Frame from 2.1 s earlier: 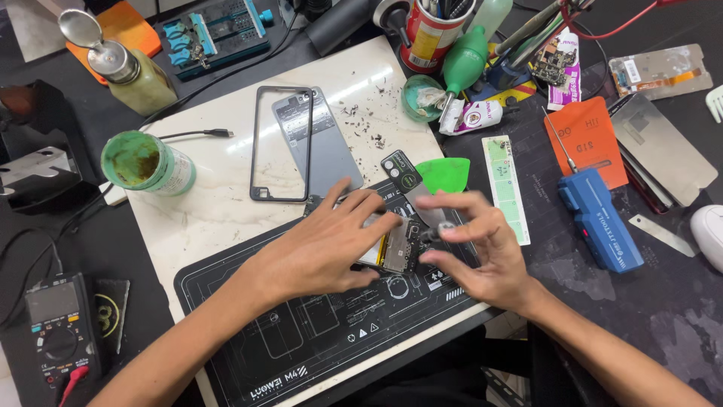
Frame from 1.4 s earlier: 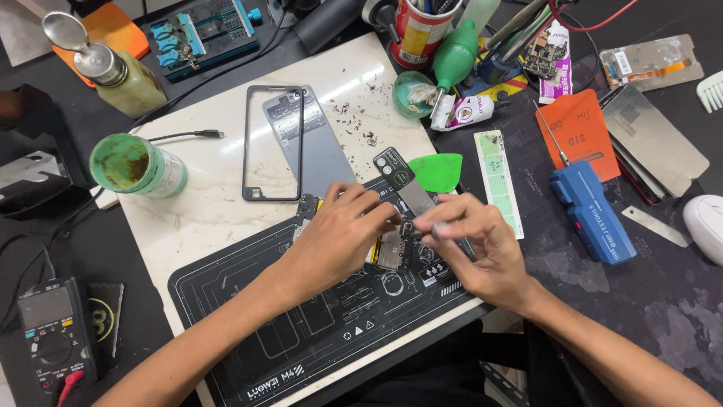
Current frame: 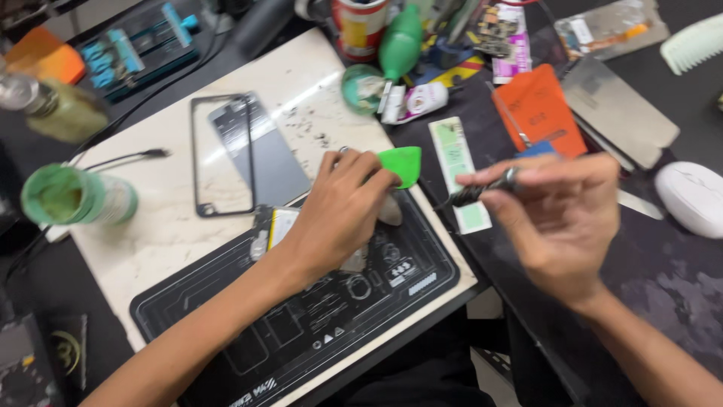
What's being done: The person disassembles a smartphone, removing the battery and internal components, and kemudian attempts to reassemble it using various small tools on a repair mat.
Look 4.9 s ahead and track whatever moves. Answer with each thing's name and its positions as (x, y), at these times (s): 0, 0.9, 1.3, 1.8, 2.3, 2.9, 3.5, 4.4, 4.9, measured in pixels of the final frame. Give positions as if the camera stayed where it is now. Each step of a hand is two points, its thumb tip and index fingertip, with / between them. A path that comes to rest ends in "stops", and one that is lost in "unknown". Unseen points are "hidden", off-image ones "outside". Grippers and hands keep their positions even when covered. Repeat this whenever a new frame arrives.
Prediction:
black precision screwdriver: (480, 190) (340, 204) (340, 203) (325, 211) (343, 201) (347, 200) (363, 205) (368, 198) (369, 201)
opened smartphone with exposed battery: (311, 237) (296, 236) (300, 234) (299, 234) (302, 233) (302, 227) (302, 222) (305, 221) (319, 225)
left hand: (375, 197)/(391, 182) (313, 261)/(315, 231) (316, 261)/(319, 230) (316, 261)/(318, 230) (315, 261)/(320, 228) (317, 263)/(318, 229) (311, 270)/(312, 234) (312, 268)/(311, 234) (319, 265)/(322, 243)
right hand: (494, 192)/(533, 166) (356, 210)/(365, 192) (354, 213)/(362, 195) (328, 215)/(324, 205) (350, 208)/(355, 193) (351, 223)/(364, 194) (363, 220)/(382, 199) (367, 211)/(387, 194) (370, 209)/(387, 199)

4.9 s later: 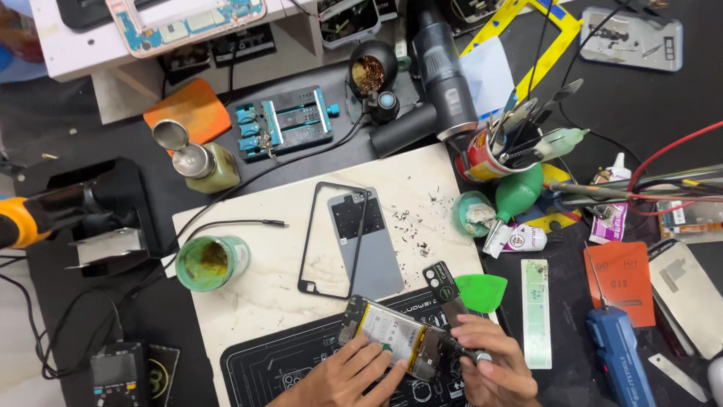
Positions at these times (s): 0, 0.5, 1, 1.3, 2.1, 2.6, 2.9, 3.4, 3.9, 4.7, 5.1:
black precision screwdriver: (465, 352) (459, 350) (441, 345) (444, 354) (448, 356) (450, 369) (447, 364) (467, 361) (645, 391) (589, 391) (484, 370)
opened smartphone with exposed battery: (395, 337) (396, 335) (389, 341) (388, 348) (392, 360) (394, 359) (395, 357) (400, 364) (403, 362) (406, 372) (391, 353)
left hand: (390, 384)/(398, 363) (390, 393)/(398, 362) (390, 397)/(400, 371) (388, 391)/(397, 374) (384, 377)/(392, 365) (387, 374)/(395, 362) (388, 375)/(395, 362) (429, 374)/(435, 345) (555, 377)/(555, 367) outside/(439, 360) (417, 389)/(408, 338)
right hand: (463, 357)/(488, 361) (451, 354)/(479, 365) (438, 347)/(455, 347) (432, 360)/(454, 351) (446, 361)/(452, 355) (438, 380)/(457, 371) (444, 373)/(458, 367) (482, 372)/(498, 367) (668, 398)/outside (607, 397)/(650, 396) (497, 377)/(518, 370)

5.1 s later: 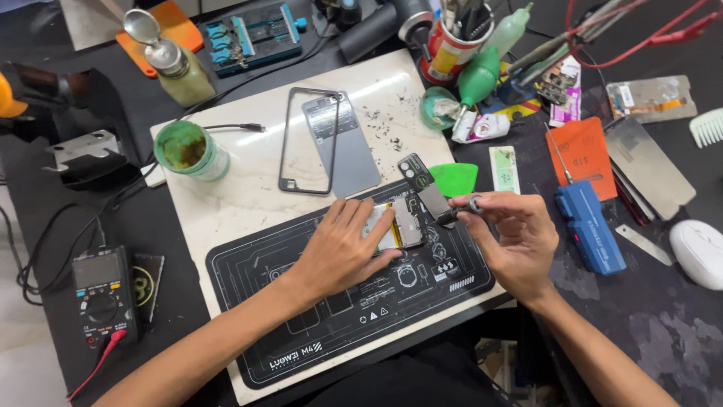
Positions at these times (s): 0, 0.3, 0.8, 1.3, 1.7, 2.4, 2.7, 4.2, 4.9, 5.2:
black precision screwdriver: (456, 211) (448, 200) (439, 196) (432, 198) (428, 197) (426, 203) (425, 212) (430, 209) stops
left hand: (399, 256)/(388, 209) (397, 245)/(377, 204) (397, 242)/(380, 198) (396, 243)/(377, 200) (396, 244)/(377, 201) (397, 245)/(380, 203) (396, 245)/(379, 202) (397, 248)/(380, 203) (398, 237)/(385, 199) (409, 233)/(410, 202)
right hand: (468, 218)/(485, 200) (458, 207)/(474, 190) (446, 206)/(461, 189) (432, 210)/(452, 194) (433, 202)/(445, 193) (432, 208)/(438, 198) (416, 225)/(436, 208) (429, 224)/(441, 208) (434, 217)/(443, 201) (435, 220)/(447, 205)

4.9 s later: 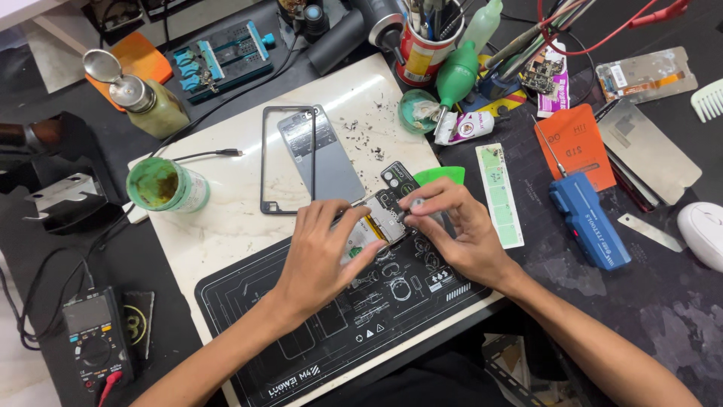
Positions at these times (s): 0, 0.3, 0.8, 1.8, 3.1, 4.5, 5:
black precision screwdriver: (411, 210) (412, 215) (426, 208) (661, 177) (432, 223) (417, 226) (417, 227)
opened smartphone with exposed battery: (361, 232) (363, 233) (360, 231) (376, 230) (358, 233) stops
left hand: (381, 248)/(363, 211) (391, 242)/(388, 210) (400, 235)/(404, 203) (498, 202)/(519, 190) (382, 257)/(371, 222) stops
right hand: (413, 224)/(419, 208) (415, 228)/(423, 213) (441, 216)/(450, 203) (689, 179)/outside (443, 232)/(450, 219) (413, 238)/(430, 227) (408, 239)/(421, 224)

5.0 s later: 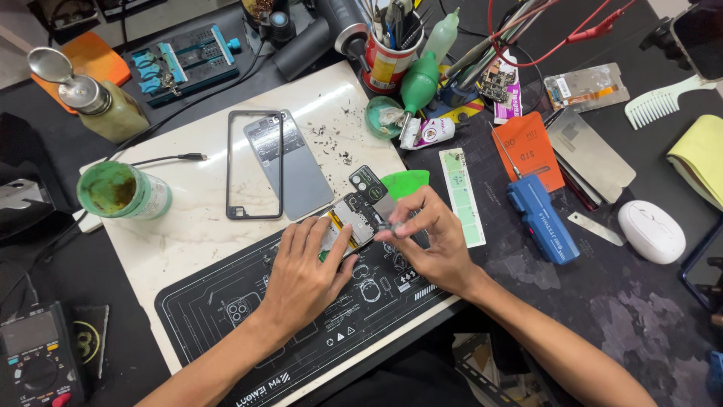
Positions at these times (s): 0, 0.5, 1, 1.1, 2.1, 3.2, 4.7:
black precision screwdriver: (390, 227) (388, 222) (386, 223) (390, 228) (560, 151) (384, 239) (369, 233)
left hand: (353, 260)/(346, 225) (352, 260)/(345, 225) (365, 251)/(359, 223) (371, 251)/(369, 220) (479, 217)/(477, 209) (344, 271)/(330, 237) (345, 263)/(330, 232)
right hand: (381, 240)/(393, 224) (385, 240)/(399, 223) (392, 240)/(398, 225) (390, 242)/(401, 227) (571, 151)/(606, 142) (400, 247)/(411, 233) (375, 250)/(380, 236)

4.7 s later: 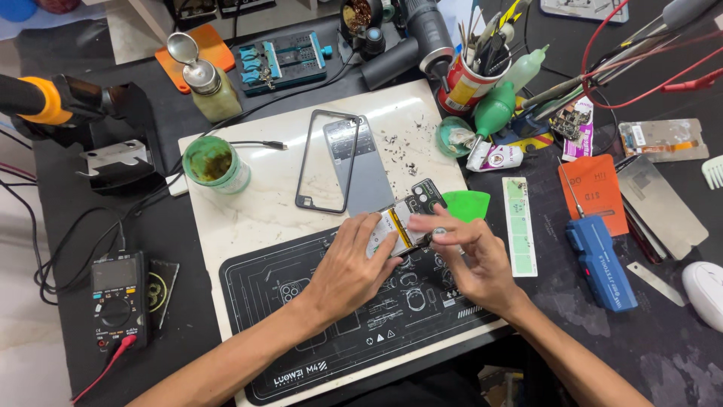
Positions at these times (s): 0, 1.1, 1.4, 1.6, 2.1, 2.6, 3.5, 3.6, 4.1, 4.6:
black precision screwdriver: (430, 236) (430, 244) (429, 239) (435, 246) (429, 243) (442, 230) (665, 172) (667, 171) (650, 176) (488, 206)
opened smartphone with exposed battery: (384, 232) (389, 230) (390, 230) (398, 231) (396, 230) (400, 229) (427, 230) (427, 230) (427, 230) (394, 232)
left hand: (398, 263)/(390, 231) (395, 261)/(392, 230) (396, 263)/(393, 232) (400, 264)/(396, 235) (407, 257)/(410, 228) (419, 256)/(420, 234) (520, 244)/(540, 234) (522, 246)/(551, 234) (510, 255)/(548, 233) (386, 250)/(383, 220)
right hand: (432, 254)/(442, 240) (429, 257)/(442, 245) (431, 251)/(444, 239) (430, 258)/(446, 242) (433, 260)/(440, 248) (457, 237)/(464, 225) (683, 175)/outside (679, 173)/outside (669, 180)/(719, 169) (500, 210)/(526, 194)

